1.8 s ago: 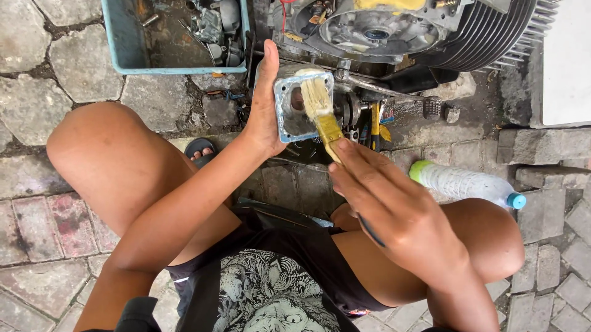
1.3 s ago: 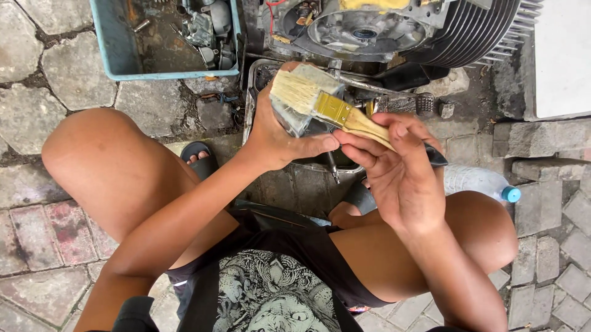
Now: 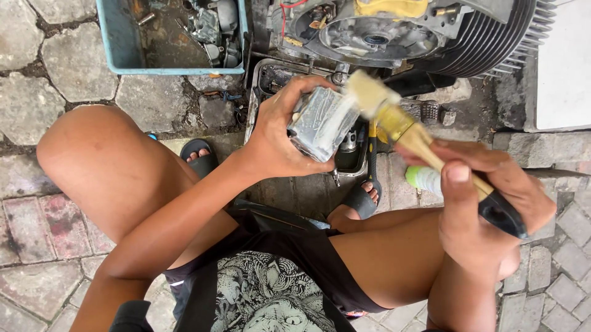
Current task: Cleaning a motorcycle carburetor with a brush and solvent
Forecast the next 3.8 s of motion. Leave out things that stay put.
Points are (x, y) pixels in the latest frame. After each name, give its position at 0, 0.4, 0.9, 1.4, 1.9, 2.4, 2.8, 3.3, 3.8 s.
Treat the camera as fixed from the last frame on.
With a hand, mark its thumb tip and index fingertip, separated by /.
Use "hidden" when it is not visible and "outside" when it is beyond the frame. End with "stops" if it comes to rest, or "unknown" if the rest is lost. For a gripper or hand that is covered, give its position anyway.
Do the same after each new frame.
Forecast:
wooden-handled paintbrush: (420, 146) (396, 176) (410, 158) (404, 166) (393, 182) (403, 175) (389, 182) (416, 166) (386, 207)
left hand: (338, 166)/(318, 83) (338, 166)/(327, 89) (336, 165)/(328, 91) (335, 164)/(328, 95) (324, 143)/(337, 93) (325, 145)/(340, 89) (319, 144)/(341, 90) (339, 157)/(326, 92) (337, 156)/(311, 88)
right hand: (453, 160)/(445, 155) (426, 188)/(419, 184) (435, 172)/(430, 166) (434, 189)/(421, 183) (419, 192)/(411, 190) (422, 180)/(415, 185) (412, 182)/(399, 187) (439, 184)/(430, 180) (409, 217)/(404, 215)

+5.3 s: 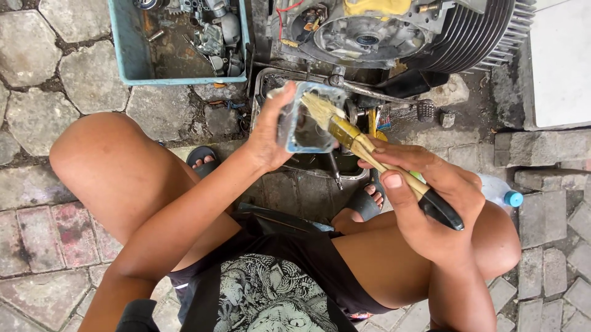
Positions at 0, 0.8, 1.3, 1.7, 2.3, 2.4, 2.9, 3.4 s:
wooden-handled paintbrush: (369, 151) (370, 147) (377, 145) (331, 166) (341, 149) (362, 128) (346, 151) (348, 138)
square metal carburetor float bowl: (310, 118) (310, 123) (301, 121) (299, 118) (298, 117) (289, 101) (291, 123) (294, 116)
left hand: (290, 91)/(325, 95) (306, 84)/(318, 96) (296, 72)/(307, 87) (285, 80)/(298, 78) (274, 82)/(278, 89) (256, 62)/(308, 74) (297, 71)/(323, 98) (296, 101)/(305, 80)
right hand: (388, 171)/(379, 156) (380, 163)/(374, 154) (395, 155)/(391, 153) (331, 178)/(328, 174) (353, 164)/(347, 155) (376, 142)/(370, 134) (351, 153)/(339, 147) (346, 147)/(339, 135)

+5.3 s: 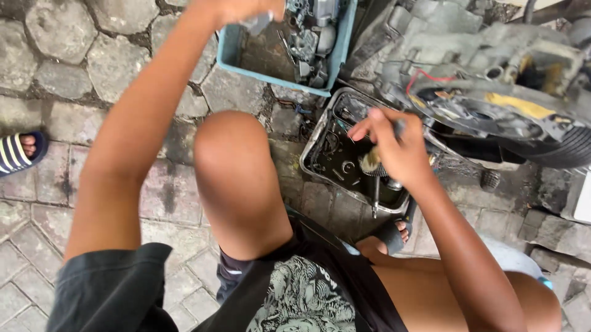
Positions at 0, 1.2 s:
wooden-handled paintbrush: (381, 149) (331, 68)
right hand: (373, 106)/(358, 135) (286, 72)/(302, 51)

